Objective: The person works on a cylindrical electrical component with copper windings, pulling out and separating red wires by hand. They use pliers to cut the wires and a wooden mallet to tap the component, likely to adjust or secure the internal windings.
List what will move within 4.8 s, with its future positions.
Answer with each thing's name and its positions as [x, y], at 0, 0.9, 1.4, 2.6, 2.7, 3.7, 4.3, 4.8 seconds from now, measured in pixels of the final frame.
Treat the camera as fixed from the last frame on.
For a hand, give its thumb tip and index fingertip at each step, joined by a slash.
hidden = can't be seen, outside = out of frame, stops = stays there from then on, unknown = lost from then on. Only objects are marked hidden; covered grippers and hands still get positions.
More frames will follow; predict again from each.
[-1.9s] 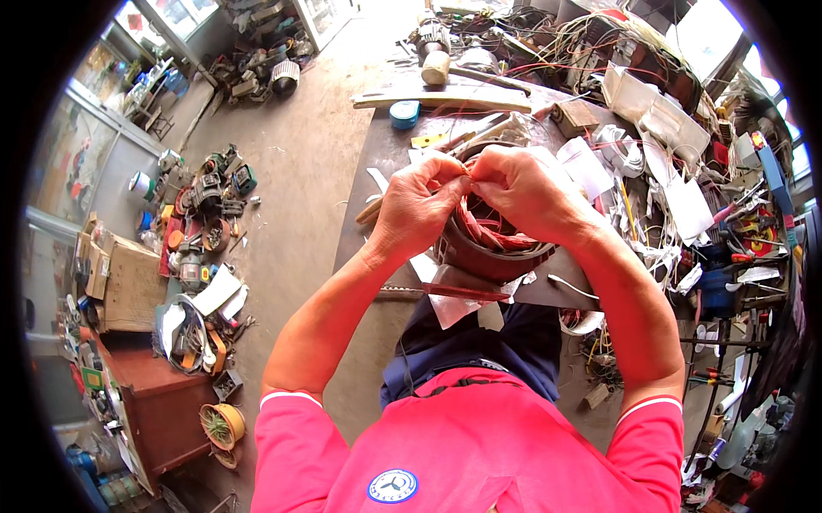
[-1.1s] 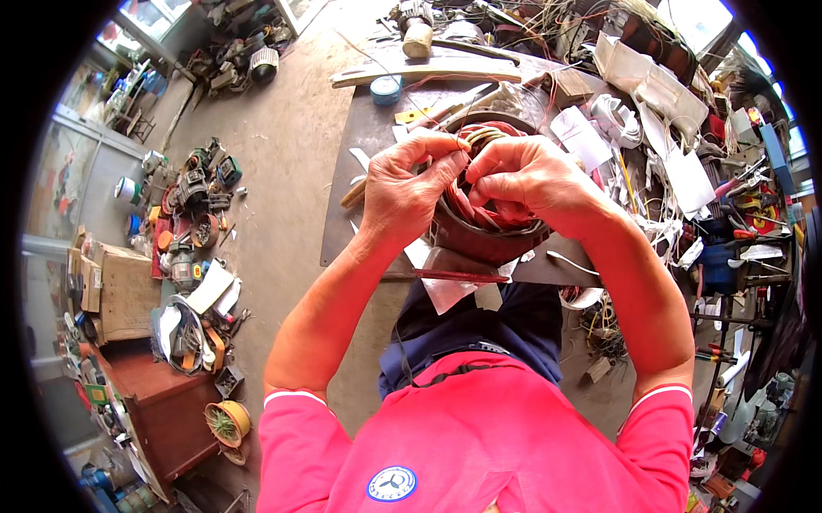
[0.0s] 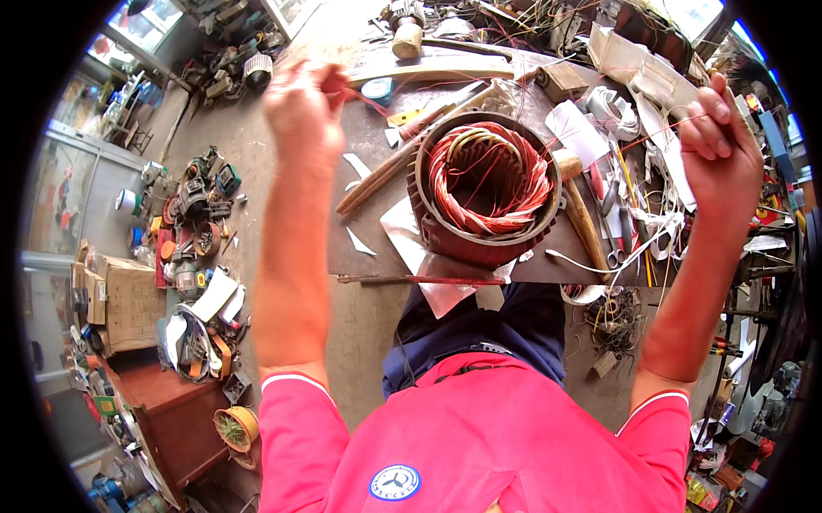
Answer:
motor stator with copper windings: [485, 192] [487, 195] [480, 197] [495, 195] [496, 193] [486, 192] [475, 217] [472, 207]
bunch of red lead wires: [372, 105] [447, 183] [441, 189] [448, 150] [454, 212] [441, 157] [489, 149] [433, 136]
left hand: [318, 64]/[318, 58] [439, 172]/[431, 180] [436, 168]/[425, 172] [398, 187]/[394, 189] [395, 185]/[391, 188] [272, 161]/[267, 165] [500, 170]/[492, 130] outside/[420, 53]
right hand: [730, 100]/[711, 73] [464, 210]/[470, 200] [456, 233]/[468, 227] [502, 263]/[507, 239] [501, 260]/[507, 236] [425, 176]/[461, 121] [485, 25]/[485, 79] unknown

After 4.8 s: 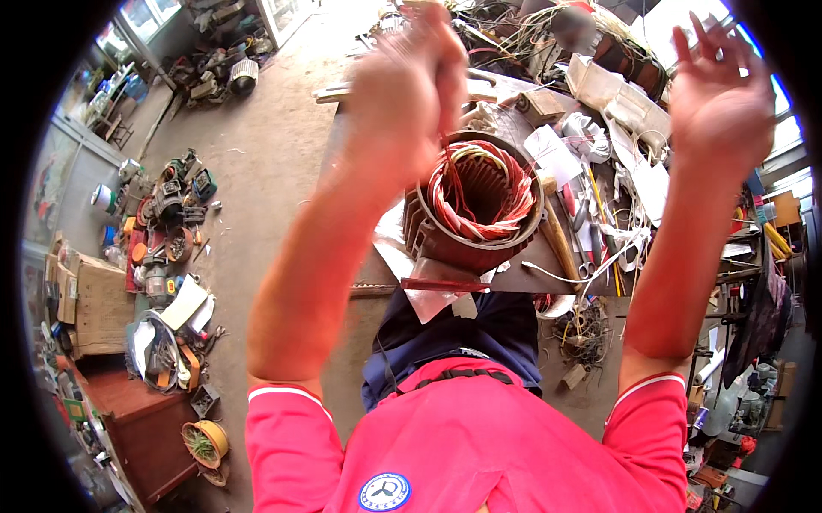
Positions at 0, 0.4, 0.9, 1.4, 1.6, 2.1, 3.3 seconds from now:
motor stator with copper windings: [475, 205] [464, 204] [480, 203] [493, 204] [493, 204] [494, 209] [496, 214]
bunch of red lead wires: [446, 144] [419, 83] [508, 140] [407, 107] [446, 123] [505, 156] [539, 124]
left hand: [430, 15]/[443, 73] outside [516, 202]/[516, 198] [460, 144]/[466, 162] [481, 143]/[484, 153] [511, 186]/[510, 183] [546, 139]/[521, 160]

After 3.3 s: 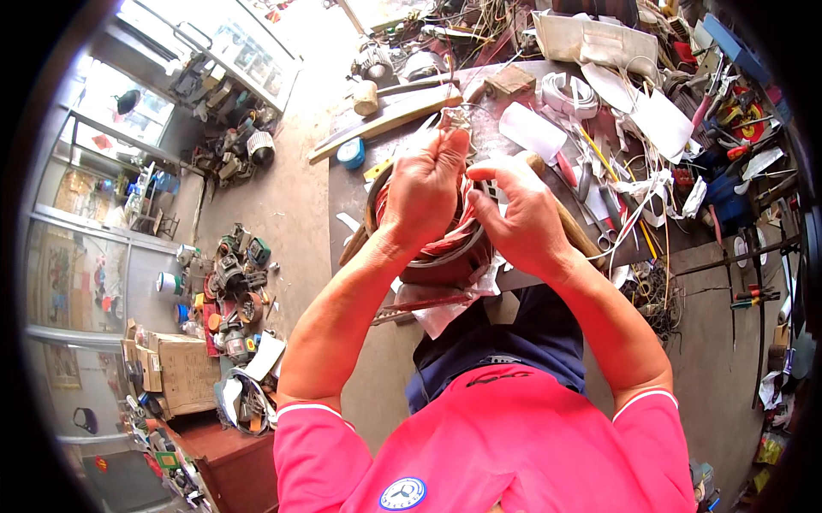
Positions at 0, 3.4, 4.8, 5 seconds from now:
bunch of red lead wires: [453, 122] [298, 121] [298, 154] [376, 134]
left hand: [462, 135]/[459, 164] [81, 175]/[89, 168] [355, 214]/[328, 172] [453, 165]/[429, 128]
right hand: [470, 196]/[470, 171] [522, 182]/[519, 186] [503, 298]/[502, 290] [500, 313]/[499, 308]

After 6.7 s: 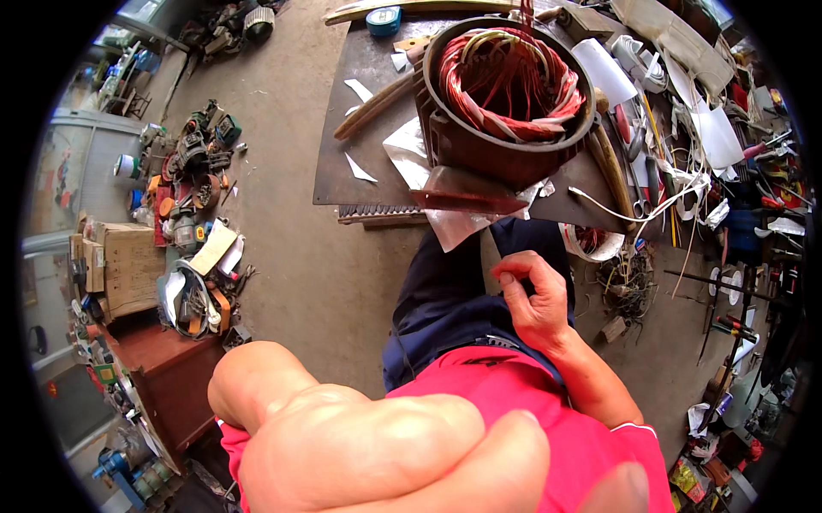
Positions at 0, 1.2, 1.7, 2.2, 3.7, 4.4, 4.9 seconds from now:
bunch of red lead wires: [527, 19] outside hidden hidden outside [502, 2] outside
left hand: [590, 463]/[612, 448] [470, 41]/[469, 42] [503, 45]/[501, 47] outside [421, 74]/[416, 72] [167, 279]/[173, 291] [356, 258]/[358, 265]
right hand: [503, 275]/[502, 270] [517, 85]/[511, 44] outside unknown

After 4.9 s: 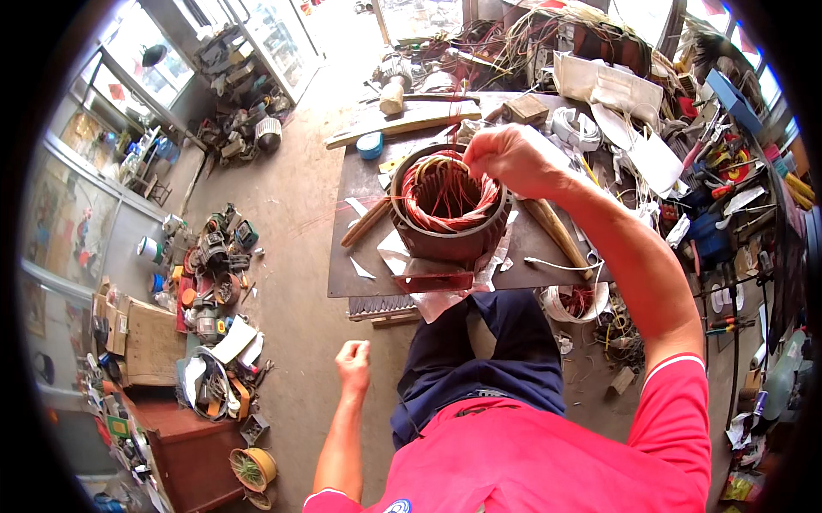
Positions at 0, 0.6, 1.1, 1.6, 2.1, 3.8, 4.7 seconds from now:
bunch of red lead wires: [456, 128] [476, 134] [435, 189] [305, 171] [464, 161] [438, 185] hidden
left hand: [366, 341]/[367, 347] [402, 239]/[399, 225] [430, 194]/[432, 195] [248, 143]/[254, 134] [125, 229]/[127, 214] [48, 183]/[61, 151] [401, 208]/[355, 165]
right hand: [475, 169]/[469, 168] [666, 40]/[660, 34] [688, 116]/[681, 106] [473, 199]/[467, 189] [479, 169]/[472, 173] [454, 196]/[456, 195] unknown

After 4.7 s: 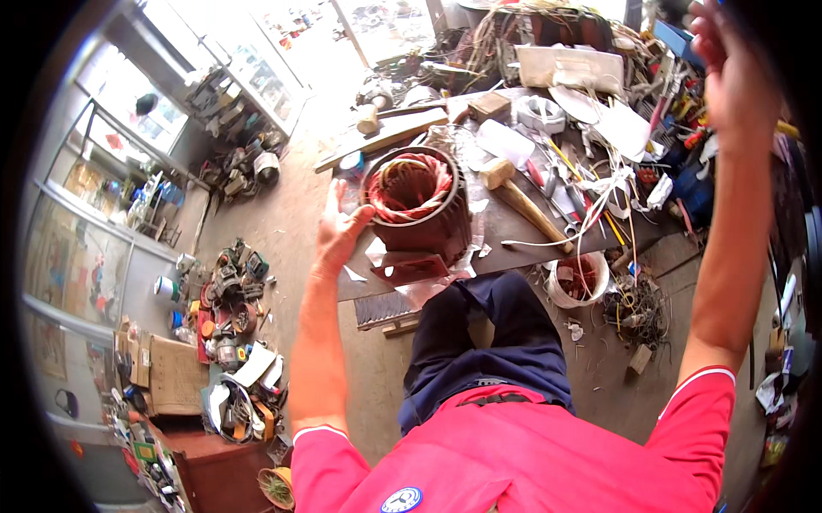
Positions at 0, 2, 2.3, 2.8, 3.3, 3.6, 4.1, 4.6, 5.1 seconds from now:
left hand: [371, 209]/[334, 180] [386, 326]/[374, 320] [404, 329]/[396, 323] [396, 319]/[393, 316] [433, 328]/[437, 324] [432, 303]/[450, 296] [471, 290]/[496, 282] [492, 328]/[507, 320] [371, 238]/[335, 216]
right hand: [705, 21]/[695, 12] [516, 203]/[514, 187] [493, 172]/[493, 156] [481, 183]/[481, 162] [451, 188]/[462, 172] [429, 286]/[441, 252] [446, 316]/[446, 291] [506, 313]/[507, 304] [521, 320]/[521, 315]

